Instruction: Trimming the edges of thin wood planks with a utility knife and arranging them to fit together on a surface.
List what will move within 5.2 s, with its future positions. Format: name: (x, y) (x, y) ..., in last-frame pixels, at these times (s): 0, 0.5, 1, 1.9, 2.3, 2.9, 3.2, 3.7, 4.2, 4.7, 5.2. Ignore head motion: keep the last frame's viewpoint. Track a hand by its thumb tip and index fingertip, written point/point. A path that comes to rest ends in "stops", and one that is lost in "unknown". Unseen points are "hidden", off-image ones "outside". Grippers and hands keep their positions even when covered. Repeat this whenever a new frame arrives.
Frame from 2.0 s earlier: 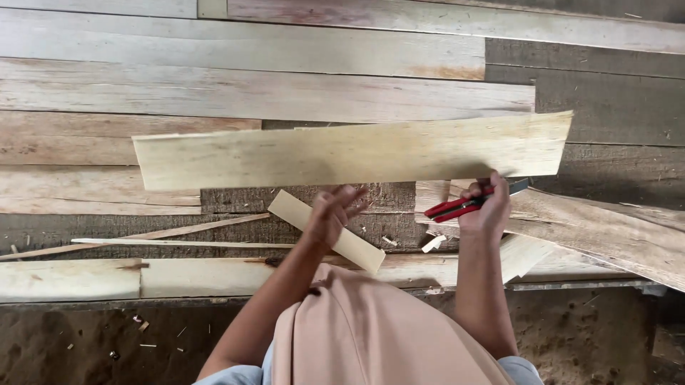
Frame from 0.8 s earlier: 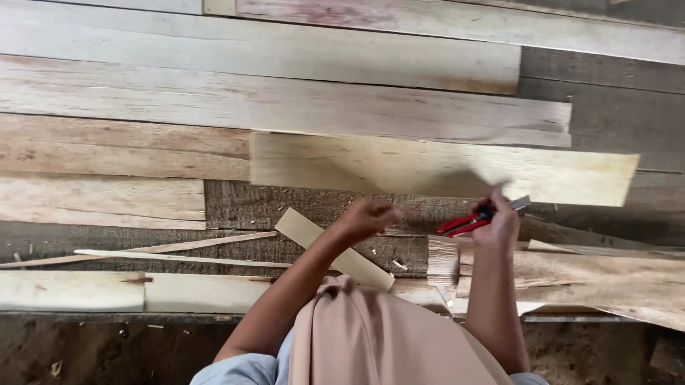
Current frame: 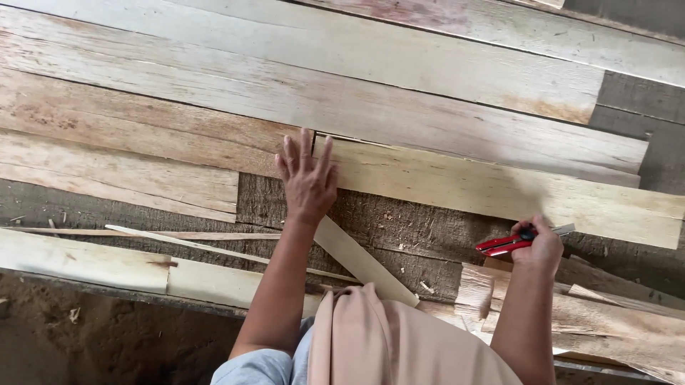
long pale veneer plank: (497, 190) (487, 176) (482, 178) (483, 174) (481, 168) (481, 170) (507, 180) (478, 174) stops
red utility knife: (521, 240) (518, 237) (520, 245) (522, 243) (524, 238) (508, 218) (538, 214) (501, 188) (475, 187) (472, 183) (469, 184)
left hand: (334, 164)/(331, 136) (342, 158)/(332, 132) (348, 154)/(339, 128) (344, 151)/(338, 126) (344, 150)/(338, 126) (331, 142)/(325, 116) (314, 137)/(313, 109) (326, 144)/(321, 114) (325, 151)/(323, 116) (335, 154)/(336, 130) (332, 153)/(335, 129)
right hand: (544, 216)/(542, 221) (535, 210)/(532, 217) (535, 216)/(527, 224) (536, 212)/(533, 218) (511, 211)/(525, 208) (477, 205)/(478, 195) (518, 194)/(515, 183) (460, 182)/(469, 151) (439, 192)/(436, 153) (436, 191)/(427, 154) (436, 191)/(428, 156)

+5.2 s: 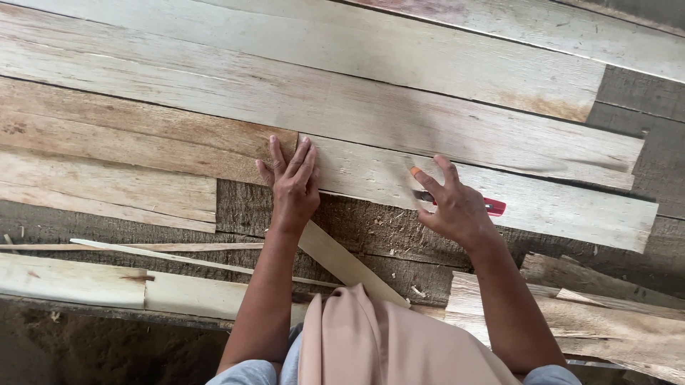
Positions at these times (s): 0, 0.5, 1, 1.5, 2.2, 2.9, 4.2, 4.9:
long pale veneer plank: (471, 194) (472, 186) (491, 174) (489, 179) (485, 195) stops
red utility knife: (460, 201) (462, 207) (461, 201) (468, 212) (460, 221) (449, 243) (332, 242) (361, 244)
thin pale wood strip: (205, 263) (205, 263) (205, 263) (205, 263) (205, 263) (205, 263) (266, 236) (294, 230)
thin tan wood strip: (137, 247) (137, 247) (137, 247) (137, 247) (137, 247) (137, 247) (106, 282) outside
left hand: (315, 172)/(316, 146) (314, 171)/(321, 147) (315, 172)/(324, 146) (311, 172)/(321, 147) (385, 182)/(388, 154) (369, 184)/(372, 161) (260, 275)/(264, 268) (256, 266)/(261, 261)
right hand: (426, 208)/(416, 171) (426, 209)/(416, 171) (427, 204)/(421, 169) (442, 195)/(441, 172) (432, 206)/(437, 185) (422, 224)/(417, 210) (298, 240)/(302, 229) (330, 241)/(325, 224)

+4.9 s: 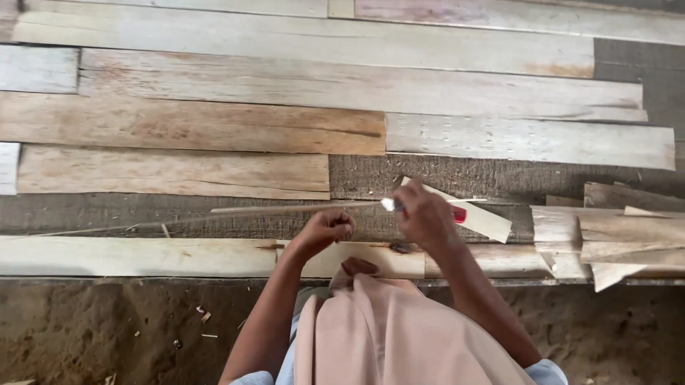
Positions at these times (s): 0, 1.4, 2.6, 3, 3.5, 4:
red utility knife: (428, 210) (372, 203) (374, 246) (376, 246) (373, 249) (382, 225)
short rectangular wood piece: (457, 211) (355, 199) (354, 194) (352, 194) (349, 199) (344, 198)
thin pale wood strip: (375, 203) (454, 136) stops
thin tan wood strip: (203, 217) (370, 73) stops
left hand: (349, 230)/(352, 228) (326, 168)/(334, 151) (346, 182)/(346, 159) (347, 181)/(345, 157) (344, 193)/(344, 157) (335, 206)/(341, 159)
right hand: (403, 212)/(398, 196) (360, 198)/(361, 190) (340, 227)/(363, 200) (339, 232)/(362, 198) (332, 236)/(361, 201) (367, 218)/(374, 191)

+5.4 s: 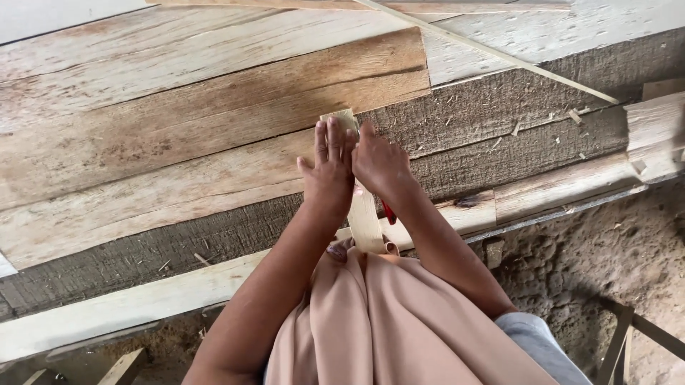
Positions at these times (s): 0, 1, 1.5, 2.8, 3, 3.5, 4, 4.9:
red utility knife: (379, 187) (389, 215) (409, 208) hidden hidden (388, 220) (388, 223) (371, 168)
short rectangular wood piece: (354, 184) (357, 179) (389, 173) (366, 182) (362, 183) (362, 188) (361, 187) (356, 193)
left hand: (346, 182)/(348, 131) (321, 185)/(328, 149) (313, 180)/(319, 173) (356, 158)/(348, 120) (361, 167)/(344, 125) (345, 186)/(350, 137) (345, 187)/(350, 137) (353, 191)/(343, 141)
right hand: (357, 148)/(362, 144) (351, 210)/(373, 171) (381, 202)/(406, 163) (362, 223)/(380, 183) (360, 227)/(377, 182) (363, 229)/(378, 182) (360, 232)/(379, 183) (358, 149)/(363, 147)

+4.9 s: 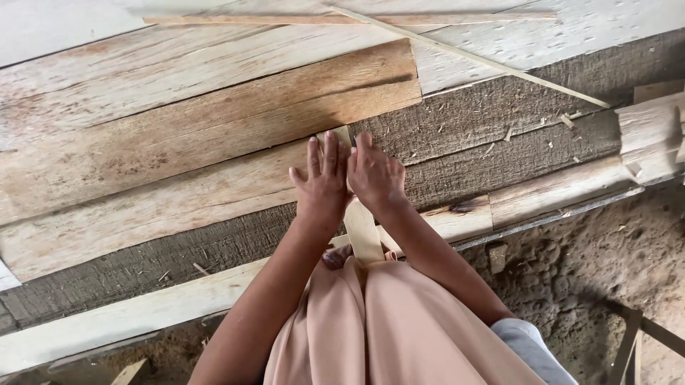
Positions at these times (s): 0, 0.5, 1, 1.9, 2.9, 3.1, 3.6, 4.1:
red utility knife: (368, 171) (364, 173) (373, 194) (378, 193) (378, 205) stops
left hand: (351, 194)/(341, 145) (348, 194)/(343, 145) (343, 193)/(349, 148) (349, 192)/(348, 147) (351, 194)/(347, 147) (351, 194)/(346, 145) (342, 193)/(345, 143) (336, 190)/(346, 143)
right hand: (355, 152)/(360, 151) (353, 153)/(358, 149) (359, 178)/(364, 172) (363, 178)/(368, 174) (359, 189)/(370, 188) (367, 192)/(371, 187) (367, 201)/(371, 196) (367, 198)/(372, 194)

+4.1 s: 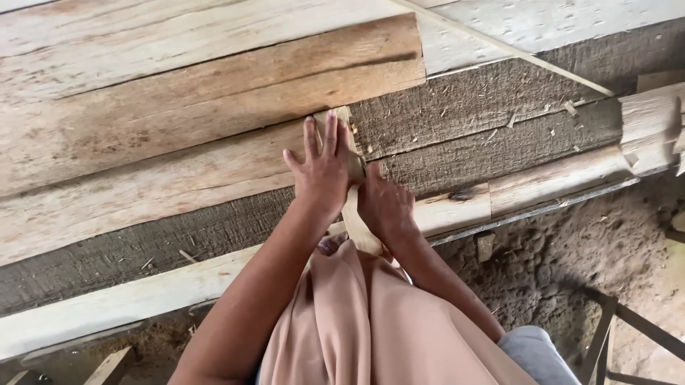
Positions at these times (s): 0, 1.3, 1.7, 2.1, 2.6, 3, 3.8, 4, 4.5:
red utility knife: (378, 198) (380, 185) (365, 159) (365, 168) (375, 174) (371, 173) (391, 188) (375, 185) (377, 201)
right hand: (364, 186)/(369, 181) (366, 167)/(370, 164) (348, 137)/(352, 133) (349, 147)/(354, 141) (364, 142)/(368, 135) (355, 151)/(359, 147) (380, 166)/(382, 160) (362, 168)/(368, 164) (362, 187)/(367, 180)

